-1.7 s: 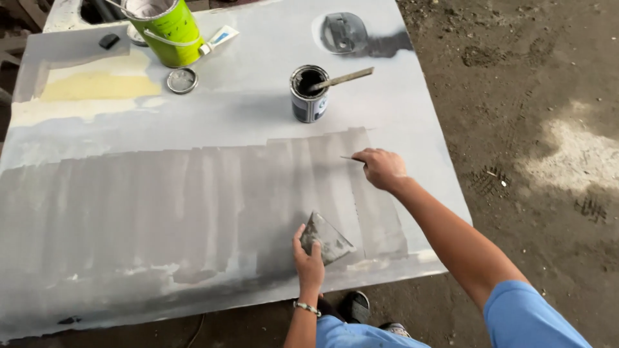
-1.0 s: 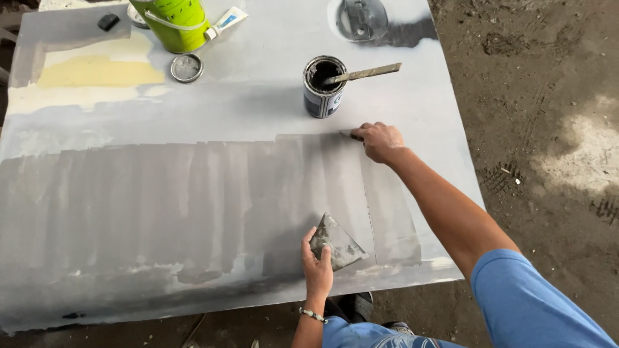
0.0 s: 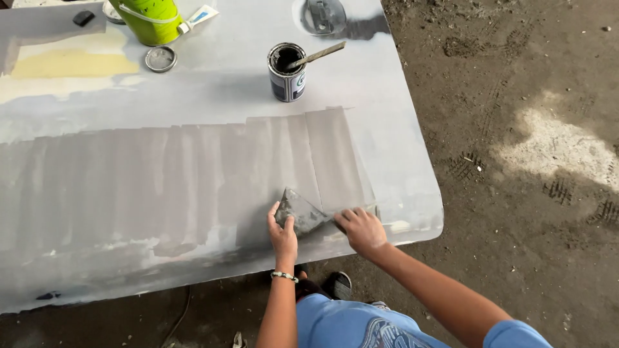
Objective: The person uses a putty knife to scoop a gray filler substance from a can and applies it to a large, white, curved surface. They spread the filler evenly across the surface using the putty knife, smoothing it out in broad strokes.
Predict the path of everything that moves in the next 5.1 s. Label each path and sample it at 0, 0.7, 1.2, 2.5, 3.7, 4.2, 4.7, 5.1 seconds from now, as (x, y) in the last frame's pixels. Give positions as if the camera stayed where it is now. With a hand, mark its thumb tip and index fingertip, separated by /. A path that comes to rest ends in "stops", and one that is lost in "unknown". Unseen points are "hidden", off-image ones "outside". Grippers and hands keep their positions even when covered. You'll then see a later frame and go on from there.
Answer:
triangular metal putty scraper: (300, 213) (303, 213) (304, 213) (286, 230) (289, 221) (279, 225) (278, 234) (279, 233)
dark metal putty scraper: (344, 218) (324, 132) (307, 108) (327, 231) (293, 121) (302, 197) (320, 223) (330, 207)
left hand: (290, 216)/(279, 202) (293, 218)/(284, 202) (296, 217)/(286, 201) (276, 233)/(264, 220) (279, 225)/(267, 210) (270, 228)/(259, 215) (268, 239)/(256, 225) (270, 235)/(259, 220)
right hand: (350, 227)/(337, 215) (335, 135)/(320, 131) (321, 108)/(306, 107) (337, 238)/(324, 226) (306, 121)/(290, 121) (314, 195)/(303, 197) (323, 243)/(311, 227) (339, 206)/(321, 203)

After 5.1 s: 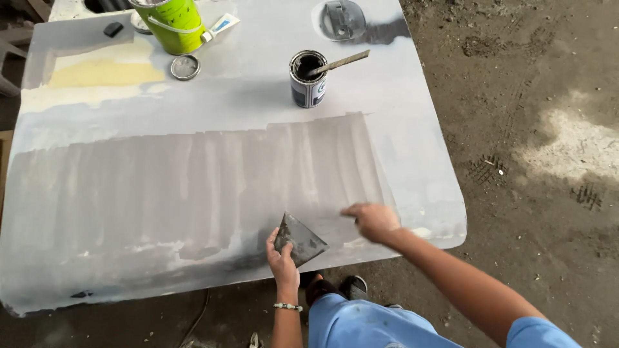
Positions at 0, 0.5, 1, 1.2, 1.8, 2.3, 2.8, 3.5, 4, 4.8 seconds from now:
triangular metal putty scraper: (299, 241) (320, 225) (325, 218) (330, 220) (341, 233) (344, 243) (353, 224) (367, 231) (353, 192) (338, 217)
dark metal putty scraper: (350, 216) (365, 112) (363, 113) (362, 126) (372, 183) (391, 235) (391, 236) (405, 218) (399, 249) (366, 131)
left hand: (290, 243)/(279, 228) (309, 227)/(299, 211) (315, 221)/(305, 205) (319, 220)/(310, 204) (331, 233)/(322, 215) (335, 242)/(325, 226) (347, 223)/(333, 211) (361, 222)/(363, 207) (344, 194)/(334, 178) (331, 221)/(324, 208)
right hand: (359, 215)/(341, 212) (380, 115)/(363, 113) (379, 114)/(364, 113) (377, 127)/(363, 124) (385, 186)/(371, 181) (401, 239)/(386, 230) (395, 241)/(389, 229) (408, 195)/(398, 193) (409, 238)/(401, 234) (374, 131)/(368, 130)

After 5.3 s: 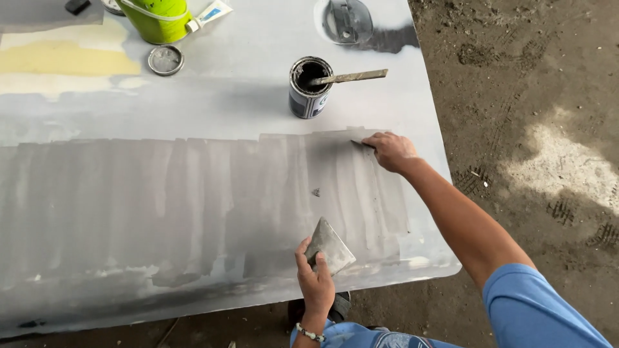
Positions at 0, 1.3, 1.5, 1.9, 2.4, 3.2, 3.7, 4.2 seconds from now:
triangular metal putty scraper: (329, 248) (347, 283) (347, 287) (345, 289) (348, 289) (345, 286) (344, 273) (342, 259)
dark metal putty scraper: (364, 144) (387, 260) (387, 269) (396, 238) (403, 266) (393, 273) (380, 315) (391, 285)
left hand: (320, 252)/(310, 237) (335, 287)/(327, 268) (335, 290)/(327, 271) (333, 293)/(325, 275) (335, 292)/(327, 273) (333, 285)/(324, 268) (333, 270)/(321, 256) (330, 254)/(322, 242)
right hand: (376, 147)/(365, 140) (394, 279)/(381, 260) (396, 289)/(383, 268) (409, 241)/(394, 233) (410, 284)/(397, 265) (401, 279)/(388, 269) (387, 311)/(386, 295) (396, 286)/(391, 278)

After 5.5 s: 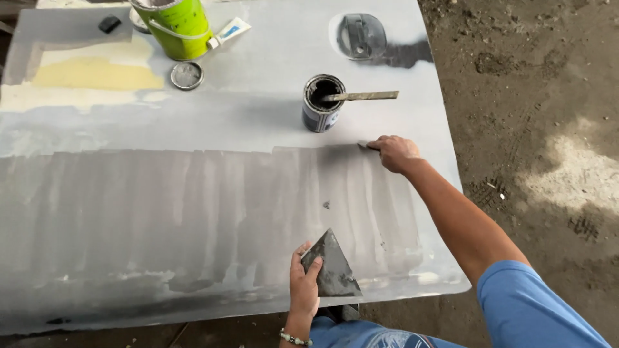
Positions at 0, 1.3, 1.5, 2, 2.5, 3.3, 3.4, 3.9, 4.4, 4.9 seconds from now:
triangular metal putty scraper: (331, 268) (342, 305) (338, 307) (330, 283) (319, 276) (319, 278) (318, 282) (320, 299) (316, 305) (297, 296)
dark metal putty scraper: (369, 146) (379, 273) (381, 290) (368, 330) (364, 147) (354, 203) (353, 216) (362, 263) (357, 316) (360, 224)
left hand: (318, 259)/(311, 244) (330, 298)/(323, 281) (327, 298)/(320, 283) (314, 279)/(305, 267) (304, 270)/(298, 260) (304, 272)/(298, 260) (305, 278)/(299, 265) (306, 295)/(300, 282) (302, 301)/(294, 289) (281, 291)/(274, 279)
right hand: (385, 151)/(368, 146) (387, 289)/(372, 272) (391, 298)/(381, 283) (373, 330)/(368, 312) (377, 151)/(361, 144) (371, 207)/(355, 202) (370, 220)/(355, 215) (370, 272)/(358, 261) (363, 319)/(357, 300) (363, 228)/(352, 215)

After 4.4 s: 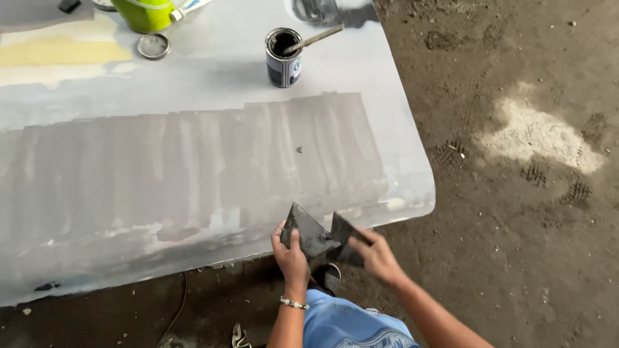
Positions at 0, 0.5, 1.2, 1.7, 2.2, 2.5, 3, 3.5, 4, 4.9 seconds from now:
triangular metal putty scraper: (308, 232) (289, 227) (281, 213) (286, 222) (292, 242) (291, 244) (291, 235) (282, 212) (286, 207) (293, 223)
dark metal putty scraper: (346, 240) (341, 157) (313, 116) (312, 183) (322, 205) (325, 213) (328, 241) (338, 220) (322, 93) (325, 221)
left hand: (294, 229)/(286, 221) (274, 223)/(266, 216) (268, 208)/(263, 201) (274, 220)/(268, 212) (280, 240)/(274, 232) (279, 241)/(273, 234) (279, 235)/(271, 227) (269, 213)/(261, 205) (273, 203)/(267, 196) (281, 219)/(274, 210)
right hand: (351, 239)/(345, 227) (344, 160)/(333, 152) (328, 116)/(315, 115) (326, 183)/(315, 182) (329, 216)/(319, 204) (332, 223)/(321, 210) (332, 241)/(327, 232) (341, 224)/(334, 210) (335, 94)/(320, 91) (344, 228)/(332, 212)

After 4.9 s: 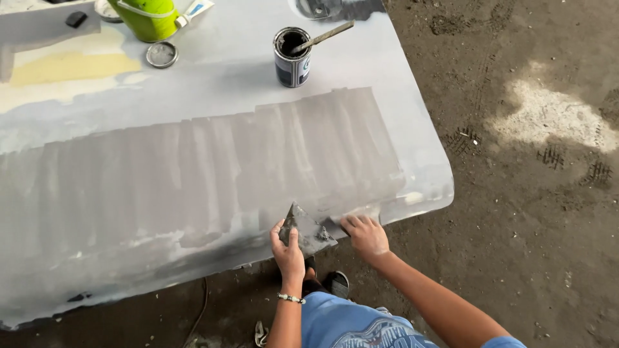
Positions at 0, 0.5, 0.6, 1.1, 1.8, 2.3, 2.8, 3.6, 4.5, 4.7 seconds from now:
triangular metal putty scraper: (306, 232) (297, 258) (296, 259) (297, 255) (295, 252) (294, 241) (291, 237) (285, 247) (265, 113) (260, 73)
dark metal putty scraper: (337, 227) (372, 208) (370, 209) (346, 218) (330, 225) (335, 240) (368, 234) (360, 217) (291, 134) (286, 79)
left hand: (293, 229)/(285, 221) (283, 258)/(274, 250) (282, 258)/(273, 250) (283, 254)/(274, 246) (282, 252)/(274, 244) (281, 239)/(272, 232) (278, 236)/(268, 227) (270, 245)/(260, 237) (257, 123)/(238, 113) (257, 83)/(242, 68)
right hand: (357, 233)/(344, 217) (372, 201)/(374, 199) (370, 203)/(373, 201) (347, 213)/(352, 209) (332, 221)/(335, 219) (340, 243)/(336, 234) (374, 234)/(373, 228) (360, 211)/(365, 208) (303, 152)/(293, 132) (292, 101)/(286, 81)

